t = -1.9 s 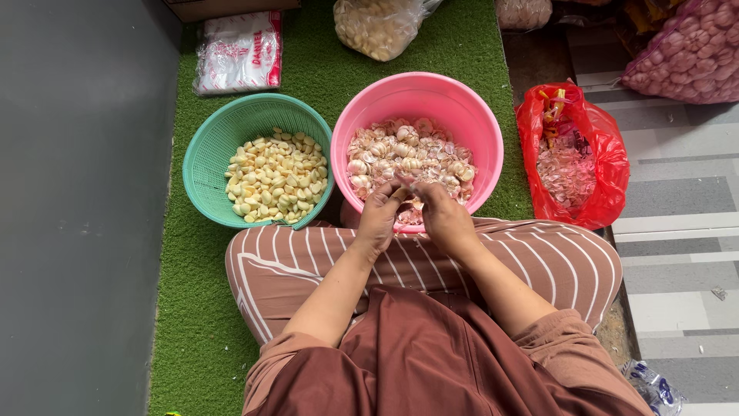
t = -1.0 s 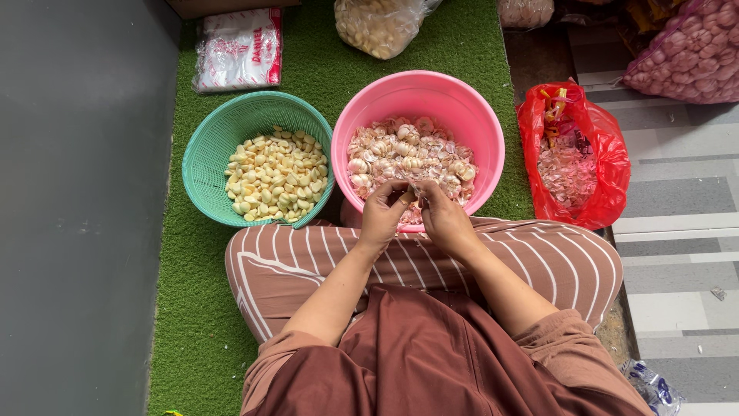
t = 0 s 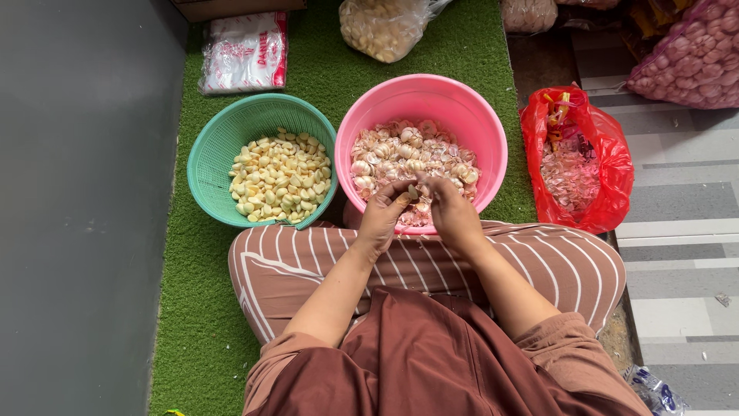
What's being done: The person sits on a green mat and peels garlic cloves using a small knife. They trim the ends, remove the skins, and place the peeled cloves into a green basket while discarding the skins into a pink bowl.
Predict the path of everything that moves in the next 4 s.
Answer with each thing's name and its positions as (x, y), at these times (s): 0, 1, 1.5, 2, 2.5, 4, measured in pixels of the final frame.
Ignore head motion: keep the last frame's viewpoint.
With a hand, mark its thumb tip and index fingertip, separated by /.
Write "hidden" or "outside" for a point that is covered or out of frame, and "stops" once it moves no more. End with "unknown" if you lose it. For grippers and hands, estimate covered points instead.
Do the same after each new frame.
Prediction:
small kitchen knife: (430, 188) (475, 178) (505, 188) (479, 218) (467, 233) (452, 224)
left hand: (408, 195)/(412, 184) (417, 294)/(429, 293) (420, 277)/(429, 272) (386, 256)/(394, 254) (346, 248)/(349, 246) (290, 209)/(268, 217)
right hand: (433, 198)/(430, 182) (466, 186)/(472, 181) (493, 199)/(518, 173) (470, 237)/(477, 199) (476, 253)/(474, 224) (451, 243)/(458, 213)

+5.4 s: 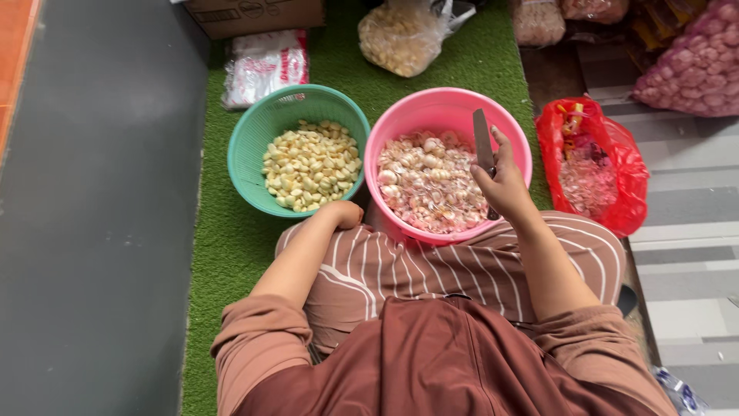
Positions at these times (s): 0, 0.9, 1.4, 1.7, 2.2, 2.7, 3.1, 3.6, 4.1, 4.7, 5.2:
small kitchen knife: (485, 156) (434, 149) (432, 154) (435, 155) (428, 159) (430, 159) (427, 161) (432, 158) (429, 157) (433, 157) (430, 166)
small garlic clove: hidden (421, 155) (424, 158) (428, 160) (425, 161) (426, 163) (424, 165) (429, 163) (427, 167) (430, 167) (425, 164)
left hand: (352, 226)/(357, 226) (420, 154)/(421, 150) (423, 163)/(422, 156) (426, 165)/(426, 158) (424, 167)/(422, 157) (426, 169)/(425, 159) stops
right hand: (473, 168)/(496, 127) (436, 165)/(430, 149) (436, 171)/(438, 161) (436, 170)/(439, 163) (434, 174)/(431, 155) (434, 175)/(433, 160) (436, 180)/(431, 159) (439, 179)/(441, 162) (437, 178)/(435, 163) stops

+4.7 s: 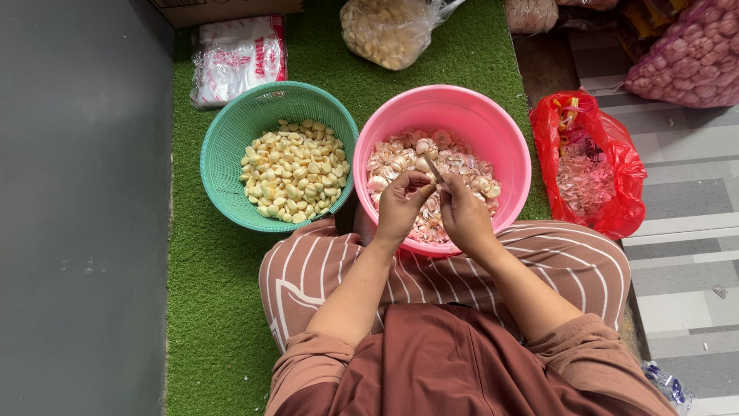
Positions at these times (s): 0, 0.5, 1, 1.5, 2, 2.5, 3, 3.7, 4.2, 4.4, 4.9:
small kitchen knife: (436, 172) (434, 183) (440, 176) (425, 182) (438, 176) (471, 168) (473, 166) (497, 157) (507, 144) (502, 145) (485, 164)
left hand: (432, 188)/(431, 181) (430, 185)/(428, 180) (428, 188)/(421, 176) (429, 188)/(420, 176) (425, 184)/(422, 173) (328, 151)/(323, 144) (371, 148)/(369, 141) (406, 181)/(405, 168) (427, 147)/(424, 130) (427, 149)/(424, 134) (452, 172)/(455, 157)
right hand: (442, 195)/(444, 181) (443, 195)/(440, 183) (445, 195)/(445, 177) (442, 204)/(436, 178) (441, 198)/(441, 173) (465, 185)/(467, 179) (466, 178)/(466, 181) (482, 169)/(500, 140) (489, 157)/(518, 128) (486, 159)/(513, 130) (466, 171)/(470, 154)

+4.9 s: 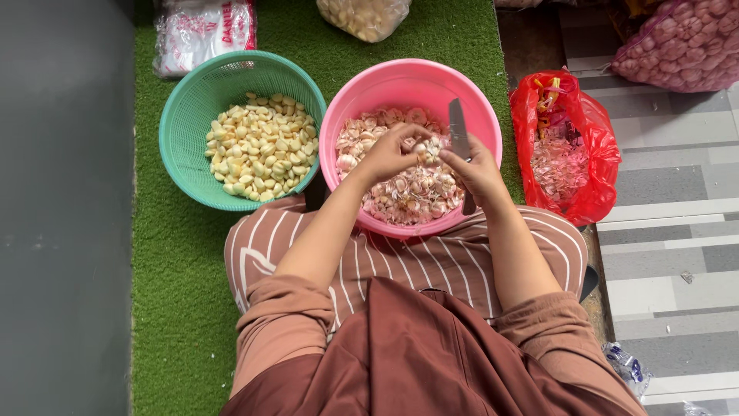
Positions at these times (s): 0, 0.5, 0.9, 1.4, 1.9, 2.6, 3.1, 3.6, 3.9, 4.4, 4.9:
small kitchen knife: (462, 148) (434, 163) (439, 164) (414, 162) (413, 160) (419, 169) (421, 170) (436, 152) (406, 175) (415, 163) (440, 145)
plump garlic clove: (425, 149) (407, 167) (406, 167) (392, 163) (398, 161) (402, 162) (405, 168) (406, 165) (403, 170) (407, 168) (392, 159)
left hand: (427, 156)/(431, 140) (408, 176)/(400, 158) (393, 168)/(399, 156) (384, 158)/(397, 159) (405, 169)/(399, 155) (411, 174)/(406, 169) (408, 174)/(407, 165) (412, 175)/(403, 166) (408, 180)/(402, 171) (411, 180)/(403, 156) (391, 163)/(389, 154)
right hand: (441, 155)/(447, 137) (414, 179)/(418, 159) (423, 178)/(428, 162) (405, 188)/(416, 165) (421, 181)/(415, 152) (421, 182)/(421, 163) (421, 179)/(424, 166) (435, 171)/(432, 165) (422, 191)/(414, 154) (425, 178)/(420, 159) (440, 157)/(438, 150)

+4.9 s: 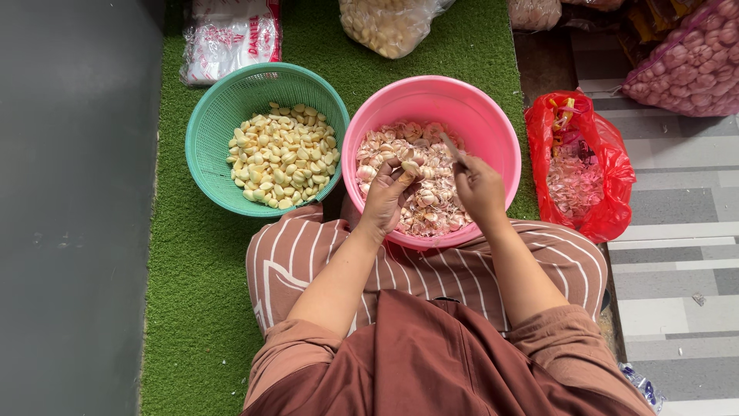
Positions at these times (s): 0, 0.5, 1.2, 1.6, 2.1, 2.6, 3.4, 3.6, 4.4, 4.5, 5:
small kitchen knife: (456, 156) (426, 175) (448, 165) (441, 170) (428, 175) (443, 169) (430, 179) (425, 179) (466, 155) stops
plump garlic clove: (410, 168) (417, 174) (419, 176) (415, 172) (419, 175) (423, 175) (419, 175) (420, 179) (423, 177) (416, 174) hidden
left hand: (409, 172)/(407, 163) (417, 180)/(409, 169) (418, 180)/(417, 163) (414, 176)/(408, 165) (420, 181)/(409, 175) (417, 177)/(417, 169) (415, 178)/(416, 168) (420, 182)/(424, 170) (423, 187)/(420, 168) (421, 182)/(415, 167) (333, 154)/(312, 130)
right hand: (456, 168)/(454, 162) (436, 194)/(432, 165) (452, 177)/(448, 158) (438, 193)/(444, 155) (436, 190)/(432, 172) (447, 184)/(443, 167) (441, 195)/(435, 170) (441, 191)/(433, 175) (462, 171)/(463, 164) (462, 170)/(467, 169) (466, 165)/(473, 165)

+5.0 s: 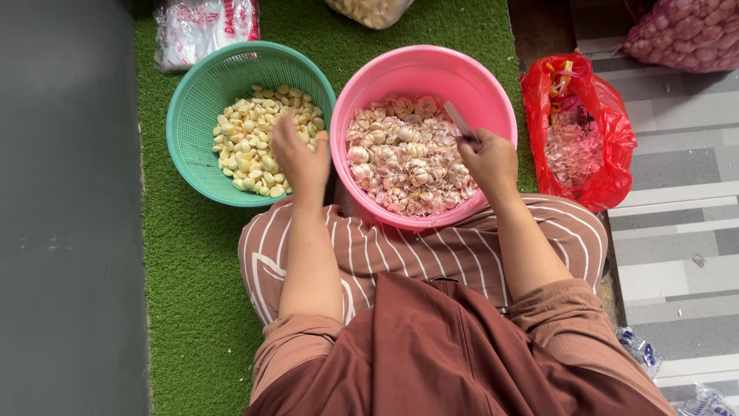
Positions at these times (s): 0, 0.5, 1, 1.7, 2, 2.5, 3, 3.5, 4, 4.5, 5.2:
small kitchen knife: (462, 126) (466, 124) (451, 133) (437, 146) (448, 154) (439, 146) (409, 169) (423, 153) (433, 162) (446, 139) (429, 145)
left hand: (318, 136)/(294, 112) (426, 199)/(431, 195) (413, 154)/(415, 143) (426, 162)/(417, 148) (415, 158)/(419, 158) (402, 151)/(410, 148) (397, 149)/(407, 166) (404, 147)/(415, 152) (428, 166)/(422, 146) (410, 156)/(427, 149) (415, 158)/(417, 151)
right hand: (460, 139)/(467, 139) (463, 137)/(468, 120) (443, 155)/(449, 131) (432, 161)/(431, 154) (432, 159)/(427, 162) (440, 161)/(443, 130) (422, 180)/(414, 158) (426, 171)/(426, 160) (433, 168)/(436, 153) (447, 156)/(450, 141) (437, 170)/(435, 155)

